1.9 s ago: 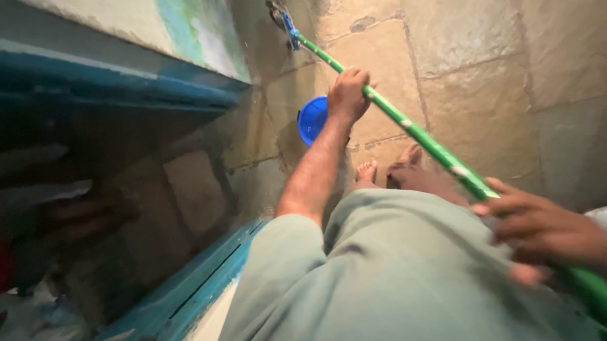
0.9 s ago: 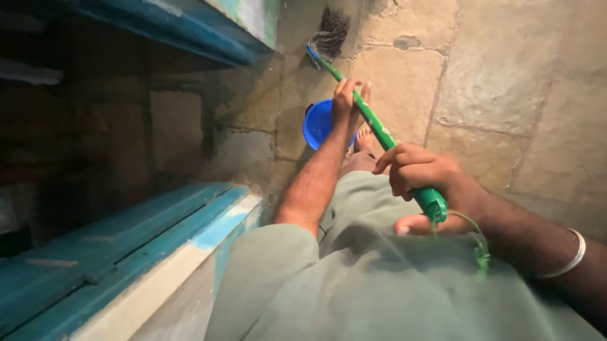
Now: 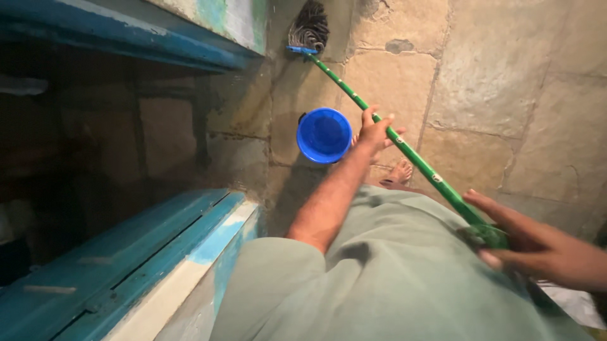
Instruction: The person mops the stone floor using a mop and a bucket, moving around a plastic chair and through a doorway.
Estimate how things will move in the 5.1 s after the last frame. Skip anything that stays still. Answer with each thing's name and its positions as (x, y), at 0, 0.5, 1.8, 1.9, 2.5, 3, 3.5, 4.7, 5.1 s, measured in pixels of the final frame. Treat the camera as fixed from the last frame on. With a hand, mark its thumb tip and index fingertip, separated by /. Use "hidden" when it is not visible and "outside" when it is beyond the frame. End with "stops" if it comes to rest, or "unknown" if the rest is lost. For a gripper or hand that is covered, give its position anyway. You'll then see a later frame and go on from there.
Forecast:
green-handled string mop: (370, 113) (353, 76) (392, 30) (397, 32) (434, 78) (419, 44) (407, 27) outside outside
left hand: (388, 118)/(376, 110) (374, 90)/(350, 77) (427, 60)/(402, 45) (435, 66)/(405, 51) (507, 160)/(469, 125) (474, 114)/(453, 87) (442, 96)/(443, 83) (371, 0)/(361, 11) outside
right hand: (481, 259)/(463, 203) (429, 184)/(428, 162) (479, 110)/(479, 90) (483, 110)/(482, 90) (548, 204)/(539, 223) (496, 179)/(496, 153) (476, 144)/(483, 132) (347, 68)/(388, 62) (362, 61)/(399, 58)

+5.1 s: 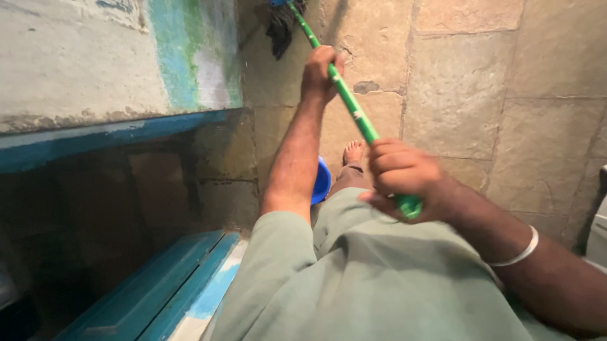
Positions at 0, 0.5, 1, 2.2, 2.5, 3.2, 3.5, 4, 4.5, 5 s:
green-handled string mop: (340, 83) (386, 84) (315, 57) (408, 75) (409, 60) (474, 64) (474, 25) (458, 45) (410, 78) (374, 88)
left hand: (343, 58)/(335, 64) (401, 84)/(378, 87) (326, 33)/(318, 45) (401, 60)/(391, 63) (403, 44)/(392, 46) (446, 52)/(433, 60) (439, 15)/(425, 25) (412, 40)/(405, 29) (375, 51)/(375, 55) (344, 61)/(344, 65)
right hand: (360, 198)/(394, 193) (458, 155)/(483, 169) (296, 130)/(331, 123) (453, 180)/(484, 186) (445, 172)/(476, 173) (595, 101)/outside outside (585, 78)/outside (503, 166)/(535, 154) (458, 159)/(481, 153)

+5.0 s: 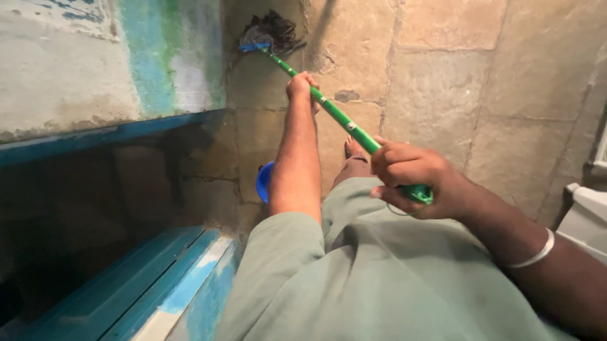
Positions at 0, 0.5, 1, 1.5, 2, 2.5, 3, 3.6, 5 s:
green-handled string mop: (324, 103) (333, 69) (334, 122) (373, 88) (392, 96) (416, 115) (473, 67) (485, 41) outside
left hand: (308, 70)/(309, 74) (315, 32)/(315, 33) (325, 98)/(328, 102) (355, 57)/(356, 59) (366, 63)/(367, 67) (372, 97)/(374, 100) (413, 54)/(415, 55) (428, 28)/(423, 32) outside
right hand: (375, 192)/(397, 188) (377, 184)/(398, 182) (385, 229)/(409, 220) (438, 196)/(472, 196) (471, 225)/(502, 218) (560, 172)/(590, 169) outside outside outside

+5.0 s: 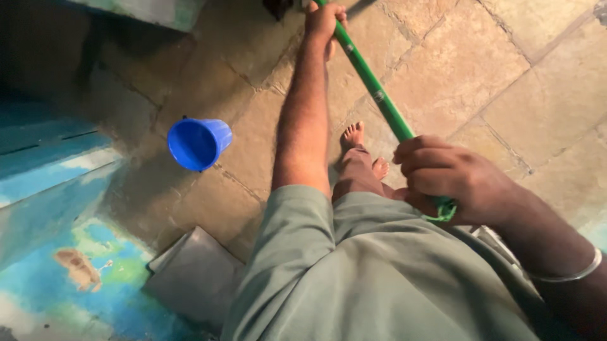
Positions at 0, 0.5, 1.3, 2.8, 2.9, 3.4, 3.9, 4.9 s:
green-handled string mop: (355, 57) (423, 87) (395, 111) (391, 173) (389, 168) (370, 140) (362, 95) (382, 127)
left hand: (339, 9)/(331, 5) (412, 70)/(403, 61) (405, 98)/(389, 97) (401, 155)/(396, 148) (392, 150)/(397, 141) (392, 105)/(385, 111) (380, 69)/(378, 70) (399, 105)/(393, 108)
right hand: (398, 199)/(418, 194) (507, 214)/(524, 215) (441, 228)/(460, 237) (376, 308)/(391, 319) (369, 303)/(384, 310) (328, 278)/(345, 281) (315, 218)/(326, 225) (351, 259)/(355, 266)

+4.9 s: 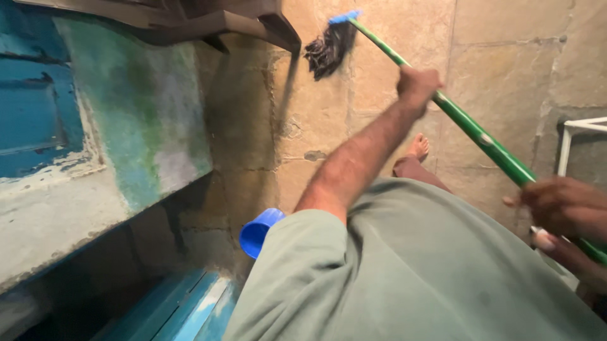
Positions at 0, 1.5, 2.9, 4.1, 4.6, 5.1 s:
green-handled string mop: (442, 101) (367, 84) (378, 13) outside outside outside
left hand: (434, 74)/(429, 80) (376, 74)/(366, 70) (390, 24)/(374, 21) outside outside outside
right hand: (534, 230)/(546, 234) (404, 184)/(397, 167) (421, 107)/(416, 85) (350, 21)/(382, 10) (344, 33)/(369, 25) (356, 35)/(375, 18)

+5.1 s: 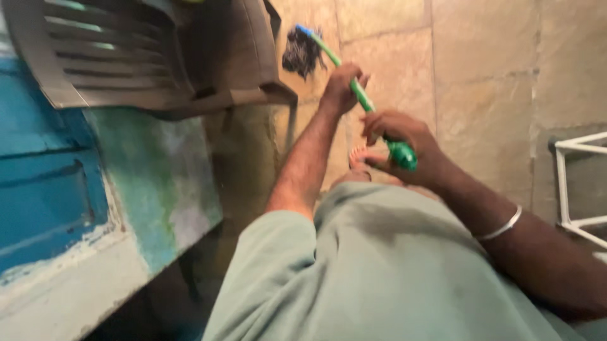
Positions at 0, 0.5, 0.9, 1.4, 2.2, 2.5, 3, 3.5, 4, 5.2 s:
green-handled string mop: (357, 88) (366, 88) (373, 77) (411, 78) (404, 12) (386, 3) (403, 21) (399, 28) (393, 2) outside
left hand: (368, 77)/(358, 79) (376, 77)/(370, 77) (384, 71)/(374, 73) (423, 80)/(407, 80) (402, 19)/(397, 18) (381, 7)/(378, 6) (410, 30)/(394, 34) (405, 48)/(391, 48) (381, 18)/(378, 19) outside
right hand: (363, 158)/(377, 144) (377, 160)/(400, 155) (379, 146)/(400, 141) (449, 153)/(472, 155) (432, 75)/(452, 69) (413, 66)/(430, 53) (449, 89)/(480, 72) (462, 81)/(493, 60) (462, 10)/outside outside

